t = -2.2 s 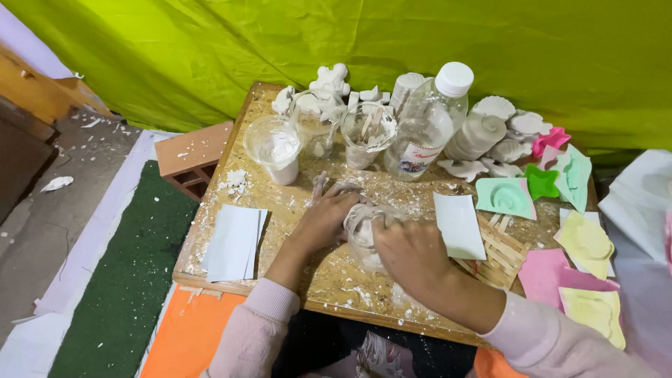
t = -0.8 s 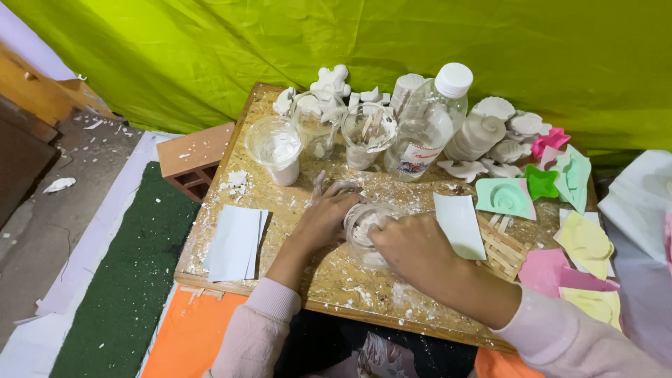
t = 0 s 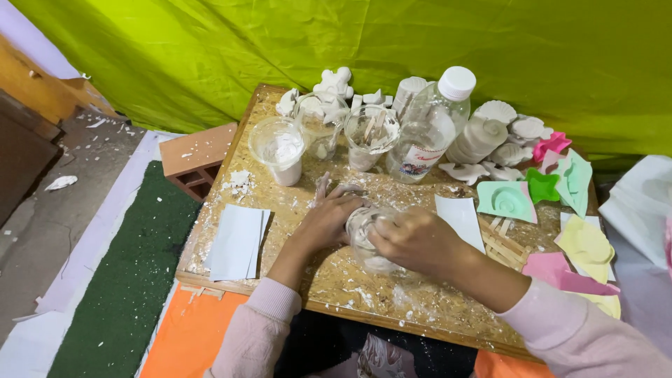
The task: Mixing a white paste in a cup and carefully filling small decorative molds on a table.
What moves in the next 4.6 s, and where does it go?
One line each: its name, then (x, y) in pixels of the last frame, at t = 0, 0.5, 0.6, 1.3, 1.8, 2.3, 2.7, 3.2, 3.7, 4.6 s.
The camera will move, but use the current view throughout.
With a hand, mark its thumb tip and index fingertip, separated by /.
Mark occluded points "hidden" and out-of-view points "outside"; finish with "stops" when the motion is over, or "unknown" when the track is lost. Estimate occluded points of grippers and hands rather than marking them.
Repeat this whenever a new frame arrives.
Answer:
left hand: (365, 249)/(365, 209) (364, 247)/(366, 210) (364, 242)/(364, 210) (353, 240)/(365, 209) (354, 244)/(361, 210) (356, 234)/(363, 210) (356, 229)/(363, 211) (360, 244)/(363, 207) (354, 248)/(364, 208) (357, 241)/(368, 211)
right hand: (382, 233)/(389, 236) (387, 236)/(385, 238) (380, 239)/(376, 241) (387, 235)/(384, 235) (392, 230)/(392, 233) (380, 233)/(382, 235) (397, 242)/(402, 251) (401, 237)/(402, 248) (395, 240)/(401, 246) (398, 248)/(400, 254)

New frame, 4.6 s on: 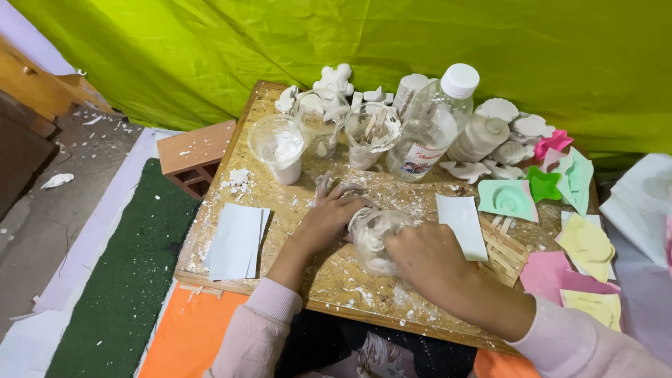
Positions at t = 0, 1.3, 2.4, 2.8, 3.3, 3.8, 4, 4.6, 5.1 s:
left hand: (357, 241)/(368, 210) (362, 256)/(368, 210) (361, 238)/(369, 211) (361, 228)/(372, 213) (363, 228)/(371, 213) (366, 243)/(373, 216) (366, 257)/(372, 214) (363, 242)/(374, 217) (369, 252)/(375, 209)
right hand: (399, 249)/(401, 254) (392, 229)/(398, 235) (387, 241)/(389, 245) (388, 229)/(389, 231) (384, 234)/(390, 238) (376, 239)/(384, 241) (393, 234)/(399, 242) (393, 236)/(406, 240) (402, 268)/(400, 240)

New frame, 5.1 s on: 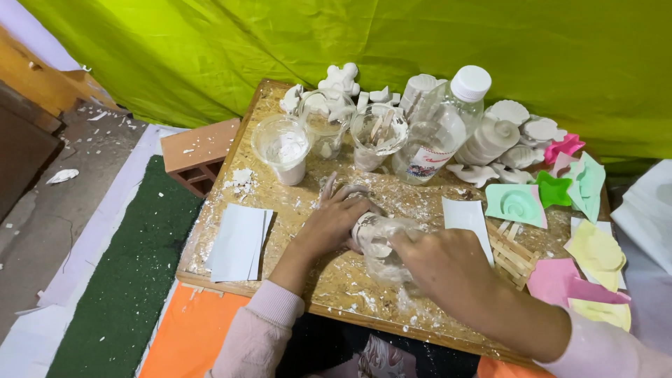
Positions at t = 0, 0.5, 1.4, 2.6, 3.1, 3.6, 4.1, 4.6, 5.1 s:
left hand: (373, 256)/(379, 212) (358, 257)/(374, 209) (360, 243)/(377, 217) (366, 267)/(376, 213) (370, 267)/(376, 216) (376, 272)/(389, 225) (382, 266)/(398, 222) (379, 259)/(392, 219) (378, 260)/(398, 217)
right hand: (406, 273)/(405, 245) (390, 239)/(391, 241) (403, 238)/(403, 240) (406, 237)/(409, 249) (400, 240)/(410, 245) (413, 240)/(416, 247) (412, 254)/(406, 244) (411, 259)/(411, 247) (412, 229)/(415, 236)

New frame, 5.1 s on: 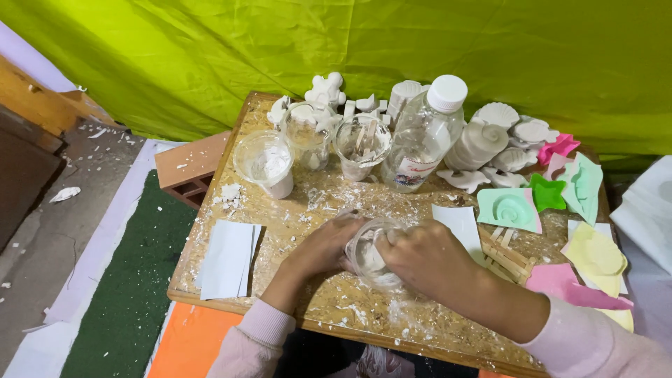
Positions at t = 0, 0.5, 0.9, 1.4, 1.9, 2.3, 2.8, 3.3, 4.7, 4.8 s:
clear plastic mixing cup of paste: (373, 253) (363, 237) (367, 242) stops
clear plastic water bottle: (422, 141) (422, 141) (428, 151) (449, 205) (466, 232) (467, 232) (470, 233) (471, 232) (454, 203) (456, 198)
white bottle cap: (447, 91) (447, 91) (439, 107) (401, 189) (355, 184) (349, 198) (351, 199) (354, 199) (422, 174) (432, 165)
left hand: (365, 272)/(383, 229) (350, 294)/(352, 204) (351, 198)/(362, 177) (407, 216)/(395, 159) (358, 196)/(348, 195) (345, 208)/(346, 207) (347, 206)/(343, 211) (350, 207)/(342, 212) (431, 203)/(415, 157) (431, 200)/(429, 152)
right hand: (395, 242)/(400, 248) (409, 165)/(465, 125) (402, 173)/(454, 118) (431, 246)/(454, 160) (458, 268)/(464, 209) (463, 267)/(464, 213) (463, 271)/(470, 213) (469, 271)/(471, 213) (436, 244)/(469, 159) (437, 238)/(471, 151)

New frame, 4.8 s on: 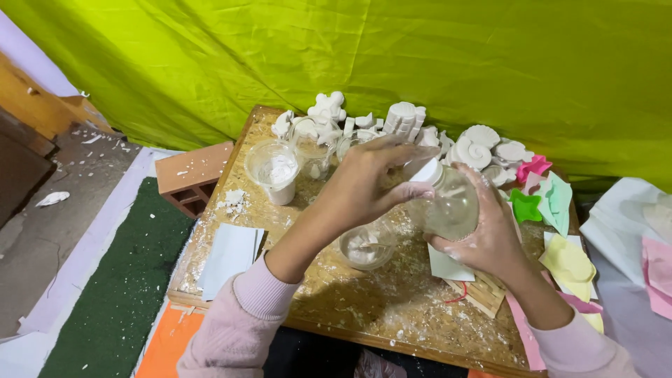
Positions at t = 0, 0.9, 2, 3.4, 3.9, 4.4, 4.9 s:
clear plastic mixing cup of paste: (368, 244) (370, 244) (374, 268) (370, 267) (371, 266) (369, 260) (370, 259)
clear plastic water bottle: (446, 203) (412, 157) stops
white bottle cap: (425, 173) (436, 115) stops
left hand: (429, 197)/(426, 157) (369, 274)/(364, 217) (366, 281)/(378, 239) (358, 275)/(377, 240) (360, 276)/(379, 239) (359, 273)/(376, 236) (353, 277)/(373, 235)
right hand: (430, 239)/(459, 161) (429, 170)/(477, 131) (411, 269)/(397, 251) (384, 263)/(391, 268) (389, 268)/(393, 270) (381, 264)/(383, 270) (385, 254)/(389, 258)

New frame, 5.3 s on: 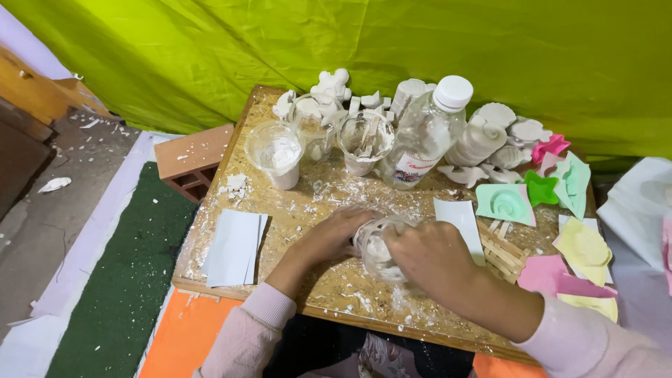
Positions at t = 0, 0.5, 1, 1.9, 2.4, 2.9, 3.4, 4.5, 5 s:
left hand: (363, 260)/(384, 224) (365, 262)/(389, 223) (369, 261)/(388, 225) (371, 264)/(387, 223) (369, 276)/(385, 225) (369, 269)/(388, 230) (372, 267)/(386, 228) (370, 260)/(384, 223) (361, 268)/(378, 228)
right hand: (405, 242)/(404, 249) (407, 254)/(408, 261) (402, 259)/(408, 265) (418, 252)/(411, 258) (432, 254)/(411, 256) (408, 262)/(400, 250) (416, 269)/(407, 254) (402, 266)/(393, 267) (394, 242)/(394, 246)

